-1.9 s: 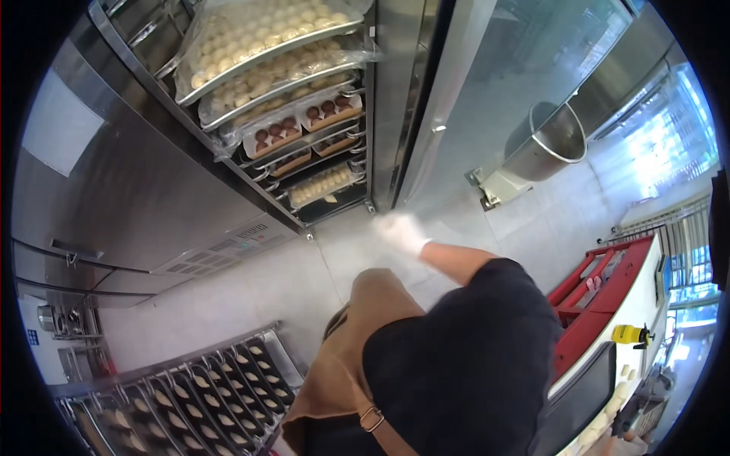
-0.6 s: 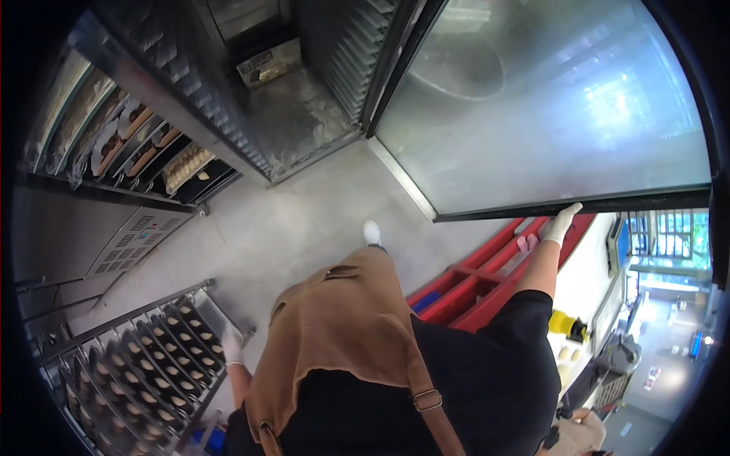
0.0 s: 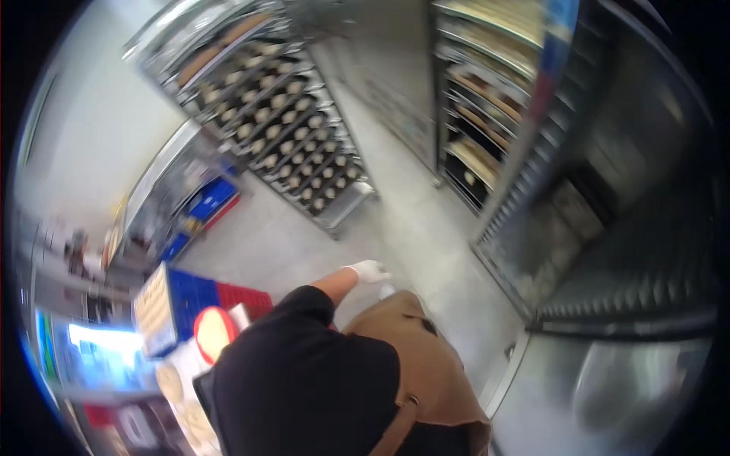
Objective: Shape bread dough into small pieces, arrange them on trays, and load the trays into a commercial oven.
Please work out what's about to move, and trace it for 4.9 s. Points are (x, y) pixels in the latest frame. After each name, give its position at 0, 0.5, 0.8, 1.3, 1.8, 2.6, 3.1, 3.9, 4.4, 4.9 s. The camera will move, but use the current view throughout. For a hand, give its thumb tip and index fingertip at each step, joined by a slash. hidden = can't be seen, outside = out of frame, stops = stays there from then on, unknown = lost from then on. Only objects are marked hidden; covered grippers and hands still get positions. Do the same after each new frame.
black tray of croissants: (237, 82) (237, 82) (237, 82) (258, 71) (362, 93) (671, 189) (668, 184) (666, 116) hidden (683, 105)
black tray of croissants: (260, 106) (260, 106) (260, 106) (260, 106) (260, 106) (260, 106) (260, 106) (260, 106) (260, 106) (268, 93)
left hand: (389, 276)/(381, 273) (396, 263)/(395, 262) (397, 235)/(402, 233) (290, 173)/(318, 164) (254, 124)/(270, 109) (507, 166)/(534, 110) (474, 73)/(505, 48) (610, 71)/(612, 82) (385, 134)/(392, 131) (300, 108)/(310, 107)
right hand: (555, 332)/(545, 321) (460, 260)/(456, 258) (300, 81)/(300, 87) (303, 95)/(300, 92) (456, 202)/(457, 183) unknown

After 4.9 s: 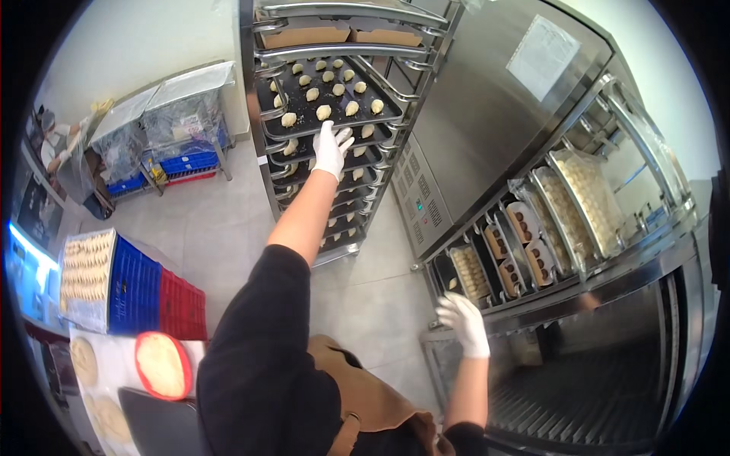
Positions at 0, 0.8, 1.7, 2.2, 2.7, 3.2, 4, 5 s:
black tray of croissants: (325, 93) (383, 181) (665, 376) (642, 356) (640, 336) (650, 345) (651, 314) (662, 300)
left hand: (332, 121)/(339, 124) (303, 188)/(330, 180) (505, 261)/(534, 236) (569, 237)/(591, 222) (591, 236)/(606, 233) (607, 236)/(616, 239) (626, 226)/(627, 228) (482, 338)/(473, 335)
right hand: (458, 301)/(450, 296) (429, 274)/(433, 255) (645, 430)/(648, 410) (636, 426)/(636, 416) (643, 414)/(645, 400) (619, 440)/(630, 420) (649, 384)/(647, 369) (522, 331)/(512, 330)

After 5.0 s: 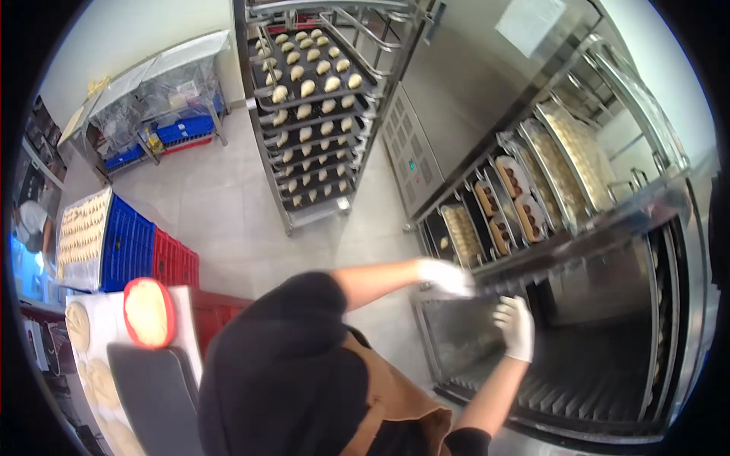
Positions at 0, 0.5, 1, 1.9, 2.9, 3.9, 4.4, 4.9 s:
black tray of croissants: (306, 66) (326, 83) (352, 137) (646, 365) (633, 317) hidden hidden (652, 313)
black tray of croissants: (313, 109) (313, 109) (313, 109) (313, 109) (313, 109) (325, 102) (342, 166) (480, 249)
left hand: (476, 306)/(467, 303) (342, 253)/(342, 254) (270, 148)/(303, 147) (493, 246)/(516, 235) (599, 236)/(587, 242) (325, 142)/(336, 147) (337, 244)/(340, 230) (351, 223)/(374, 211)
right hand: (517, 304)/(507, 302) (337, 124)/(332, 129) (380, 226)/(382, 209) (583, 450)/(598, 421) (619, 318)/(613, 308) (463, 354)/(459, 357) (385, 247)/(384, 235) (486, 352)/(490, 335)

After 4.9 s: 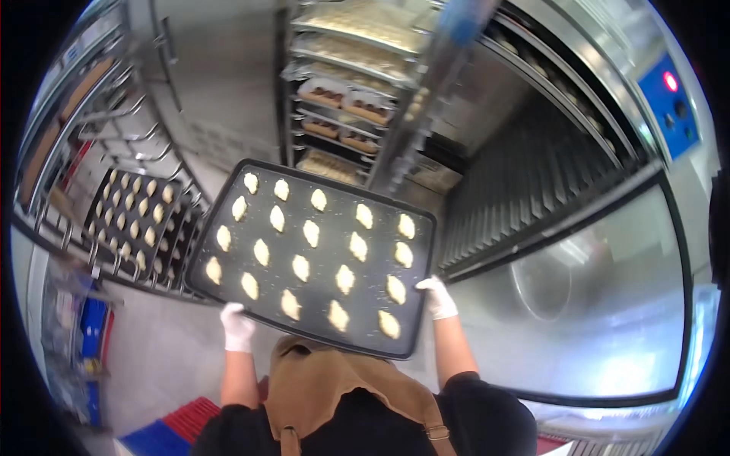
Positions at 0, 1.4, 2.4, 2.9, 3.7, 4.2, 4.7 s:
black tray of croissants: (310, 253) (482, 193) (494, 181) (494, 160) hidden hidden (488, 139)
black tray of croissants: (131, 214) (131, 214) (131, 214) (131, 214) (178, 269) (242, 298) (388, 299)
left hand: (239, 310)/(244, 285) (408, 156)/(420, 152) (477, 181)/(483, 185) (295, 331)/(301, 336) (233, 310)/(236, 305) (199, 316)/(206, 305) (284, 344)/(292, 325)
right hand: (420, 287)/(412, 271) (488, 223)/(471, 202) (546, 182)/(528, 175) (519, 153)/(527, 152) (280, 303)/(278, 304) (345, 336)/(336, 321) (484, 339)/(479, 325)

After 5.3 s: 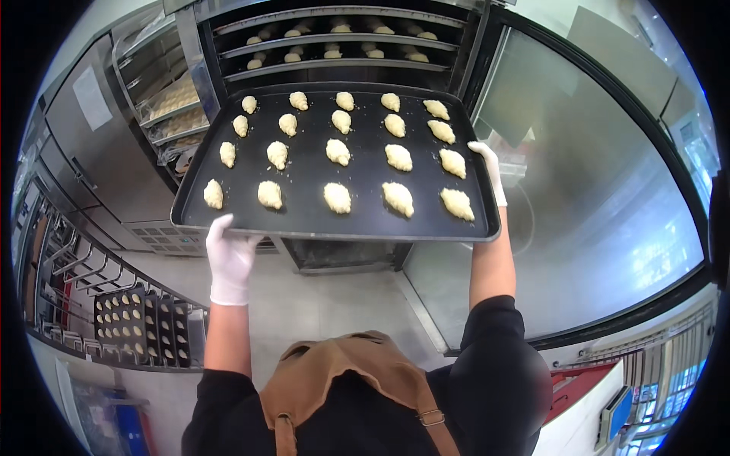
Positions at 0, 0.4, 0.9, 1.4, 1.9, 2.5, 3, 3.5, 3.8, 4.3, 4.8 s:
black tray of croissants: (339, 157) (340, 159) (348, 140) (336, 115) (362, 86) hidden hidden hidden hidden (336, 53) (336, 53)
black tray of croissants: (121, 323) (121, 323) (121, 323) (121, 323) (121, 323) (121, 323) (140, 339) (180, 347) (236, 312) (346, 199) (336, 165)
left hand: (231, 219)/(241, 198) (231, 214)/(241, 194) (258, 176)/(266, 163) (272, 123)/(290, 123) (287, 351)/(294, 353) (204, 347)/(212, 343) (240, 350)/(243, 344) (207, 386)/(211, 371) (256, 392)/(252, 383) (299, 317)/(304, 296) (245, 239)/(257, 215)
right hand: (474, 147)/(456, 142) (472, 132)/(450, 127) (455, 146)/(436, 133) (393, 125)/(376, 129) (389, 70)/(384, 58) (395, 205)/(393, 200) (255, 332)/(257, 332) (320, 344)/(308, 341) (394, 327)/(380, 322) (505, 252)/(489, 234) (472, 167)/(457, 161)

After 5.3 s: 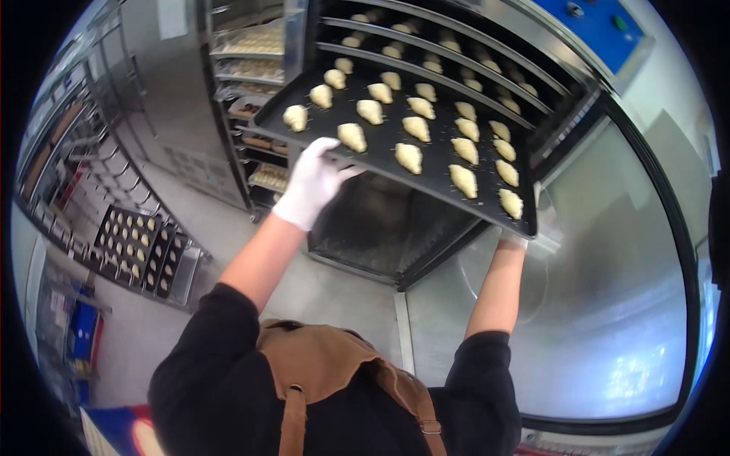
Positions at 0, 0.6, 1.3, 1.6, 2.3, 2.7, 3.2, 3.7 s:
black tray of croissants: (413, 131) (435, 113) (440, 114) (462, 80) stops
black tray of croissants: (125, 242) (125, 242) (125, 242) (125, 242) (147, 240) (179, 256) (255, 246) (417, 172)
left hand: (332, 144)/(347, 136) (405, 121)/(409, 131) (228, 349)/(229, 346) (207, 294)/(213, 294) (233, 309)/(238, 304) (197, 344)/(194, 332) (256, 354)/(260, 340) (314, 296)/(328, 276)
right hand: (526, 178)/(511, 163) (486, 140)/(469, 135) (473, 122)/(482, 130) (499, 176)/(482, 176) (248, 283)/(247, 283) (292, 312)/(284, 306) (384, 326)/(375, 315) (496, 275)/(488, 266)

